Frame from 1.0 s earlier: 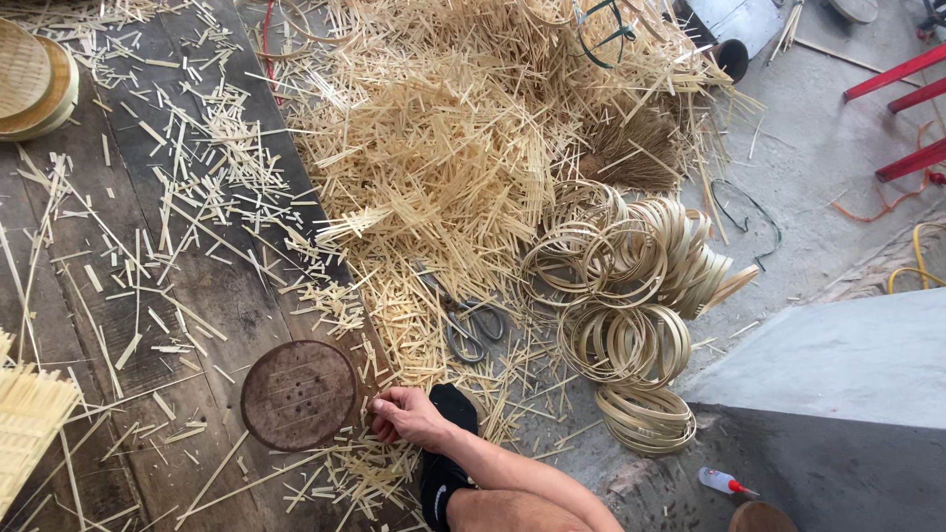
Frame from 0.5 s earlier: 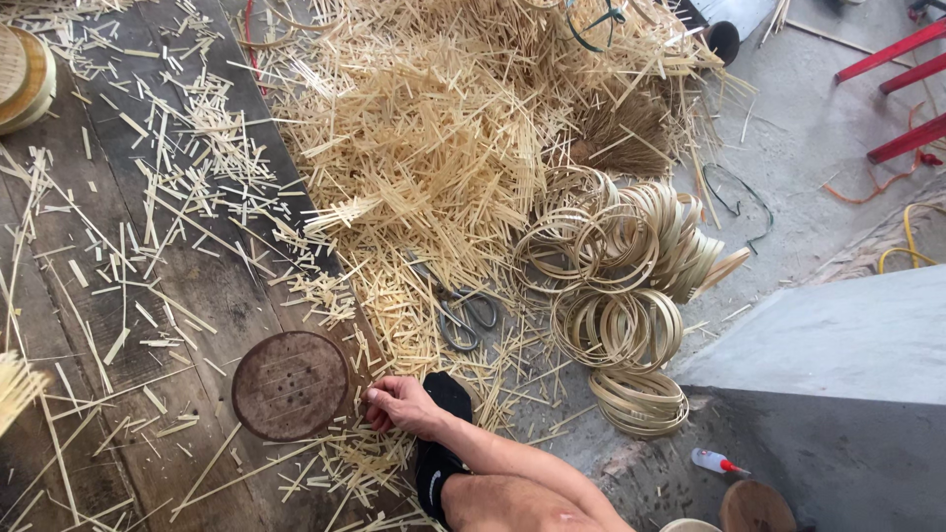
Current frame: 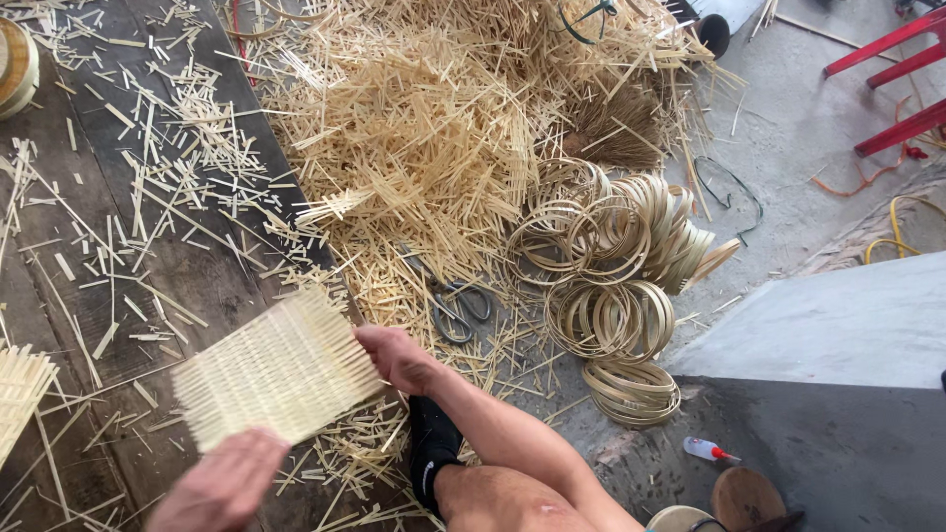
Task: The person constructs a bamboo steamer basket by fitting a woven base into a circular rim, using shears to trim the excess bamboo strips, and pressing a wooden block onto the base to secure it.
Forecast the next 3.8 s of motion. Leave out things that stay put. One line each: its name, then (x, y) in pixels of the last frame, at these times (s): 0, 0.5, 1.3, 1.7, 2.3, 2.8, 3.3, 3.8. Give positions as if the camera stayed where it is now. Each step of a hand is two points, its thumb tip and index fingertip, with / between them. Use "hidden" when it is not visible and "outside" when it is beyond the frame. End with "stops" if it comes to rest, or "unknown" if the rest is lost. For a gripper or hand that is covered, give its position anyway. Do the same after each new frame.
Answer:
square woven bamboo mat: (275, 369) (282, 375) (298, 372) (293, 368) (269, 379) stops
thin circular bamboo rim: hidden hidden hidden hidden hidden (597, 240) (574, 292) (375, 362)
left hand: (266, 479)/(274, 439) (242, 413)/(228, 402) (246, 412)/(235, 406) (217, 430)/(203, 471) (298, 430)/(296, 425) (384, 448)/(384, 456) (380, 431)/(381, 429) (274, 382)/(311, 356)
right hand: (384, 317)/(351, 340) (346, 361)/(347, 353) (333, 368)/(337, 359) (332, 364)/(340, 358) (342, 357)/(353, 349) (567, 270)/(567, 267) (554, 331)/(556, 331) (443, 383)/(431, 400)

